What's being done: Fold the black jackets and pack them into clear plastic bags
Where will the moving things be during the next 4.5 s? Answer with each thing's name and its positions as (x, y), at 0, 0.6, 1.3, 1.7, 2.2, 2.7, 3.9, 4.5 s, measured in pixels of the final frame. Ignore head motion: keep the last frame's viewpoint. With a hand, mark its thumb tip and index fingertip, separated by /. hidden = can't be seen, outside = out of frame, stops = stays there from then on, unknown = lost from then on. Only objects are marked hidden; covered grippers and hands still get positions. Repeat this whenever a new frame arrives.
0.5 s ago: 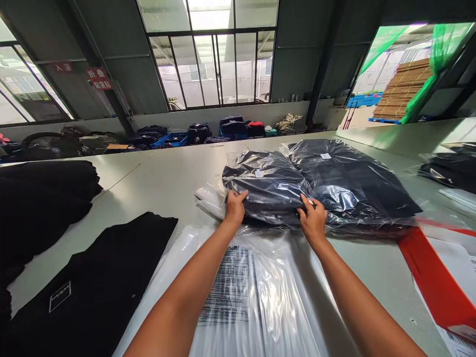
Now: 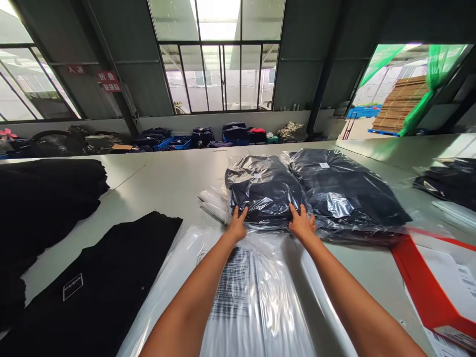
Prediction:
black jacket: (100, 283) (100, 283) (102, 302) (97, 303) (229, 306) (216, 335) outside outside
left hand: (242, 233)/(246, 208) (186, 288)/(191, 258) (86, 338)/(104, 309) outside/(79, 327) outside outside/(205, 323) outside/(241, 328) (211, 324)/(220, 321)
right hand: (292, 222)/(291, 206) (229, 260)/(227, 240) unknown

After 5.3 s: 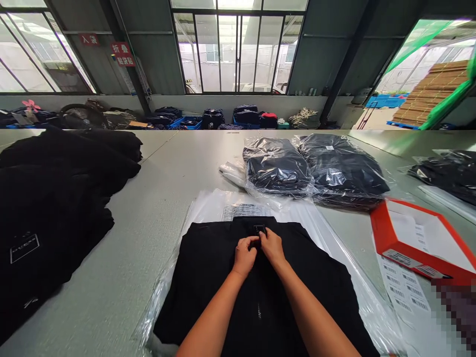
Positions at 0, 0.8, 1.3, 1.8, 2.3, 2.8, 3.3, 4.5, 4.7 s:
black jacket: (259, 290) (259, 289) (260, 297) (265, 300) (260, 288) (262, 282) (267, 293) (275, 295) (240, 277)
left hand: (251, 247)/(257, 236) (253, 246)/(249, 239) (256, 269)/(255, 270) (254, 274)/(258, 277) (241, 231)/(235, 221) (244, 248)/(235, 231) (246, 270)/(244, 247) (248, 233)/(247, 219) (255, 240)/(251, 224)
right hand: (260, 231)/(258, 231) (262, 252)/(258, 231) (278, 262)/(269, 256) (280, 268)/(270, 264) (274, 247)/(274, 234) (248, 245)/(247, 225) (250, 267)/(247, 259) unknown

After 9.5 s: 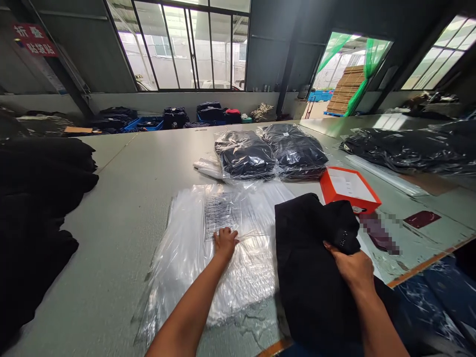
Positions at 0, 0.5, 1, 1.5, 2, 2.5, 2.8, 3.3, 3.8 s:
black jacket: (320, 273) (318, 273) (321, 278) (314, 274) (314, 276) (295, 269) (277, 272) (274, 271) (268, 266)
clear plastic bag: (238, 243) (239, 243) (240, 243) (239, 244) (239, 243) (233, 231) (230, 223) (240, 218) (253, 218)
left hand: (237, 241)/(239, 233) (261, 256)/(251, 231) (263, 269)/(258, 242) (260, 254)/(259, 237) (245, 242)/(246, 248) unknown
right hand: (324, 240)/(335, 246) (322, 241)/(332, 244) (328, 245)/(338, 248) (319, 241)/(327, 242) (323, 245)/(330, 248) (306, 240)/(310, 237) (278, 249)/(273, 249) (262, 244)/(259, 230) (293, 221)/(309, 212)

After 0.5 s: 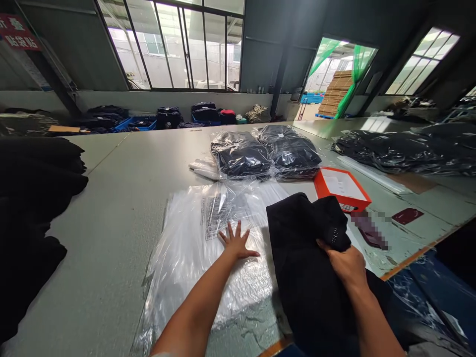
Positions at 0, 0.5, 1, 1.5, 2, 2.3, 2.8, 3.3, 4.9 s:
black jacket: (316, 270) (319, 275) (311, 271) (312, 273) (294, 267) (277, 270) (274, 269) (268, 265) (260, 266)
clear plastic bag: (238, 243) (238, 243) (238, 244) (238, 244) (232, 231) (228, 223) (239, 219) (252, 218) (257, 230)
left hand: (260, 255)/(249, 230) (262, 268)/(256, 242) (259, 254)/(257, 237) (243, 242)/(244, 248) unknown
right hand: (319, 238)/(329, 241) (325, 242)/(334, 245) (315, 239)/(323, 240) (320, 242)/(326, 245) (305, 238)/(308, 235) (277, 248)/(272, 248) (261, 244)/(258, 230) (291, 220)/(305, 211) (310, 251)/(312, 252)

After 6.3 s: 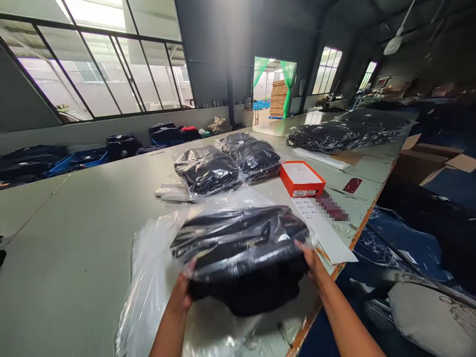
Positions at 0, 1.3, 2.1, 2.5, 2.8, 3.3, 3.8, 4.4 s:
black jacket: (242, 258) (240, 239) (237, 241) (234, 246) (223, 250) (227, 248) (232, 251) (238, 247)
clear plastic bag: (239, 236) (237, 223) (237, 241) (234, 246) (223, 250) (227, 248) (232, 251) (238, 247)
left hand: (195, 257)/(202, 252) (188, 249)/(192, 252) (206, 270)/(190, 255) (194, 276)/(180, 261) (188, 274)/(176, 265) (230, 276)/(221, 242) (216, 258)/(208, 232) (226, 244)/(220, 234)
right hand: (296, 236)/(292, 235) (290, 223)/(293, 226) (293, 222)/(297, 214) (286, 243)/(289, 235) unknown

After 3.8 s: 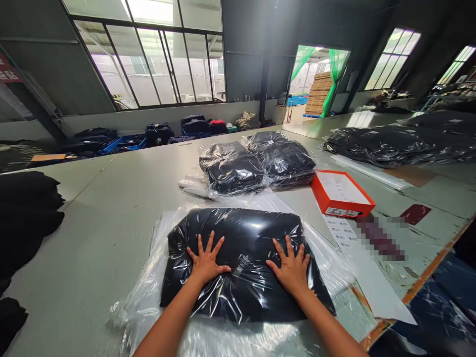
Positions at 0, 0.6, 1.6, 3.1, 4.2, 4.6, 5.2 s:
black jacket: (245, 264) (253, 261) (245, 260) (237, 259) stops
clear plastic bag: (245, 264) (253, 261) (245, 260) (237, 259) stops
white barcode sticker sheet: (364, 268) (364, 268) (364, 268) (364, 271) (380, 265) (383, 265) (390, 260)
left hand: (228, 266)/(222, 235) (240, 255)/(235, 241) (225, 237)/(215, 226) unknown
right hand: (266, 258)/(272, 239) (283, 246)/(283, 232) (261, 234)/(264, 221) (373, 272)/(360, 258) (355, 241)/(350, 235) (358, 235)/(351, 231) (361, 231)/(356, 230)

